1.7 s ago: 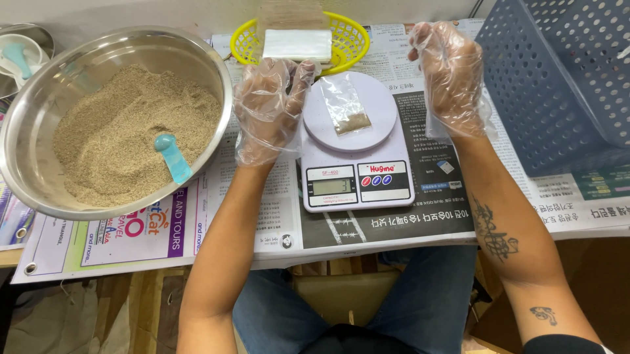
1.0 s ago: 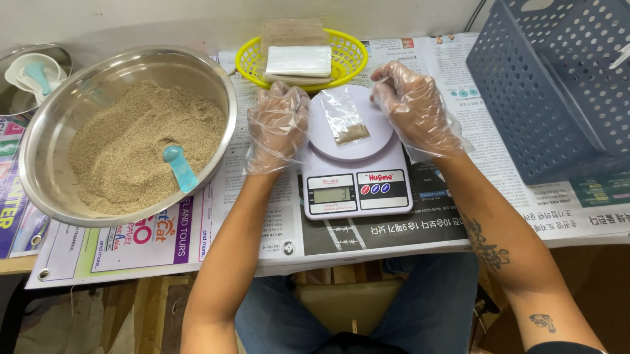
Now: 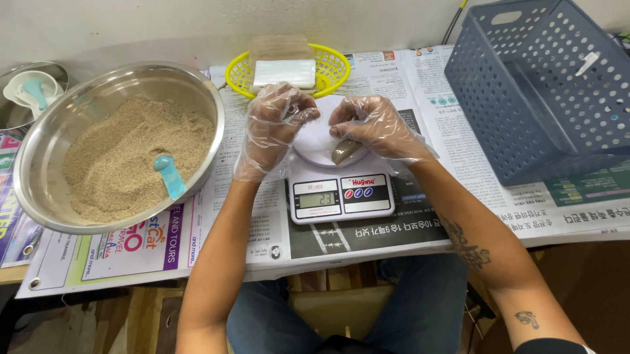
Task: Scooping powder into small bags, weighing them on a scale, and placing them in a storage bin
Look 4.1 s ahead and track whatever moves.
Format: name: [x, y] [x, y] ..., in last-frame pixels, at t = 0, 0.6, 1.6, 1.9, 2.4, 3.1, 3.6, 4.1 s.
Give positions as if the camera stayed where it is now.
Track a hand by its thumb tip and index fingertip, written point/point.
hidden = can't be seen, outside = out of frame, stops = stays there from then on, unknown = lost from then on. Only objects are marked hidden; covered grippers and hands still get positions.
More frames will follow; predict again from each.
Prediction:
small clear bag of powder: [343, 146] [530, 48] [508, 60] [502, 67] [479, 55] [483, 43] [486, 58] [481, 65]
left hand: [320, 108]/[313, 105] [514, 10]/[508, 21] [552, 14]/[509, 16] [504, 13]/[490, 20] outside/[487, 0] outside outside/[495, 10] [500, 21]/outside
right hand: [332, 133]/[331, 118] [531, 41]/[539, 28] [527, 42]/[513, 41] [514, 68]/[514, 66] [468, 87]/[483, 81] [466, 81]/[471, 73] [484, 65]/[487, 65] [478, 64]/[478, 63]

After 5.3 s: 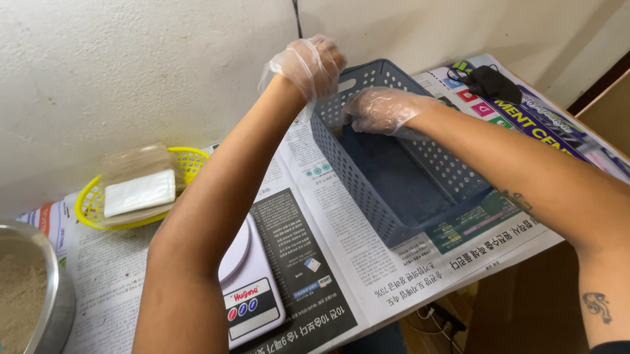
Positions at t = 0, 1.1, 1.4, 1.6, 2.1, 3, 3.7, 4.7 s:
left hand: [328, 76]/[327, 76] [327, 91]/[331, 81] [327, 85]/[330, 82] [332, 84]/[331, 73] [305, 77]/[301, 75] [140, 196]/[136, 159] [127, 181]/[130, 174] [145, 198]/[138, 171]
right hand: [357, 127]/[347, 124] [332, 122]/[335, 123] [341, 128]/[341, 127] [345, 131]/[350, 129] [338, 95]/[338, 92] [145, 192]/[146, 160] [164, 198]/[155, 166] [162, 187]/[149, 161]

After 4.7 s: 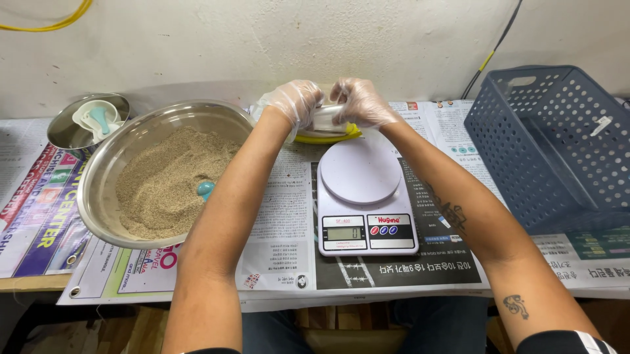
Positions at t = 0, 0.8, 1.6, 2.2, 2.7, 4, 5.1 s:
small empty clear plastic bag: [327, 110] [339, 92] [353, 143] [359, 154] [363, 166] hidden hidden
left hand: [309, 130]/[313, 107] [322, 85]/[334, 84] [349, 88]/[360, 97] [354, 128]/[357, 144] [357, 139]/[358, 158] [321, 126]/[379, 116] [314, 120]/[361, 105]
right hand: [334, 124]/[333, 100] [356, 88]/[351, 85] [366, 130]/[370, 137] [360, 132]/[364, 131] [368, 139]/[373, 138] [411, 123]/[414, 125] [394, 135]/[388, 128]

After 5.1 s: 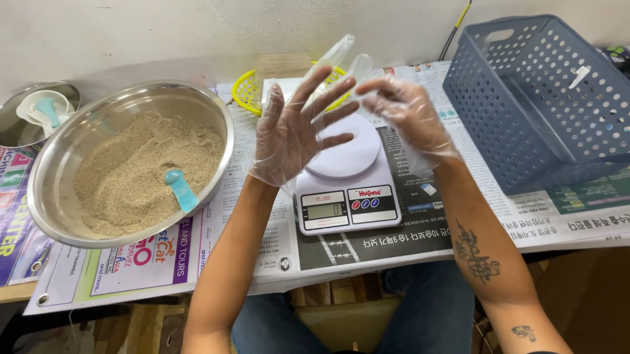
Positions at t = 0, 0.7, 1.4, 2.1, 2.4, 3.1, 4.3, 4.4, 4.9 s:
left hand: [276, 88]/[328, 69] [266, 86]/[314, 62] [272, 92]/[321, 63] [323, 104]/[351, 82] [300, 94]/[323, 69] [312, 107]/[336, 78] [295, 99]/[324, 66] [294, 98]/[323, 67] [316, 108]/[341, 77]
right hand: [367, 100]/[360, 93] [345, 122]/[348, 129] [341, 121]/[342, 96] [360, 123]/[357, 99] [366, 88]/[359, 90] [347, 121]/[345, 110] [364, 104]/[359, 97] [357, 109]/[352, 102] [350, 115]/[349, 110]

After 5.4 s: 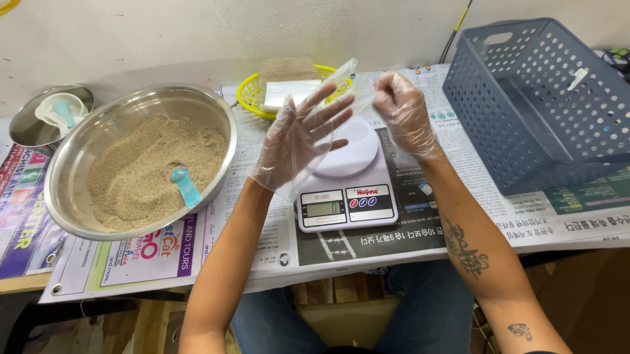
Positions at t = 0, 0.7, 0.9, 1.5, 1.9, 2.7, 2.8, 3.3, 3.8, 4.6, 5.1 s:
left hand: [284, 98]/[329, 80] [308, 99]/[355, 85] [333, 100]/[367, 87] [344, 115]/[345, 82] [357, 104]/[351, 73] [365, 146]/[374, 113] [364, 142]/[371, 111] [353, 192]/[370, 166] outside outside outside
right hand: [377, 92]/[377, 94] [410, 62]/[389, 53] [370, 77]/[364, 86] [403, 60]/[412, 63] [347, 101]/[345, 107] [348, 67]/[336, 79] [354, 63]/[348, 69] unknown

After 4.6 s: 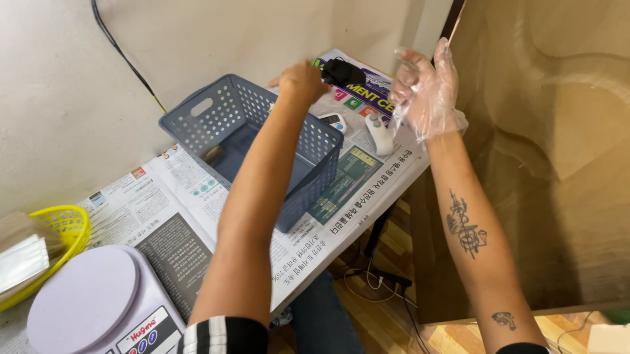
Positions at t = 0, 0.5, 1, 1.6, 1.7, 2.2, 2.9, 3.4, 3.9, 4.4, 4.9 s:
small empty clear plastic bag: hidden [288, 149] [57, 281] outside outside [15, 335] [12, 349] outside outside outside outside
left hand: [331, 87]/[308, 70] [292, 164]/[284, 127] [38, 292]/[31, 278] outside outside [61, 316]/[15, 305] [51, 324]/[19, 319] outside/[18, 346] outside outside outside
right hand: [447, 43]/[401, 57] [331, 52]/[274, 62] [54, 262]/[46, 262] [37, 299]/[25, 285] [34, 304]/[16, 292] outside outside outside outside outside outside

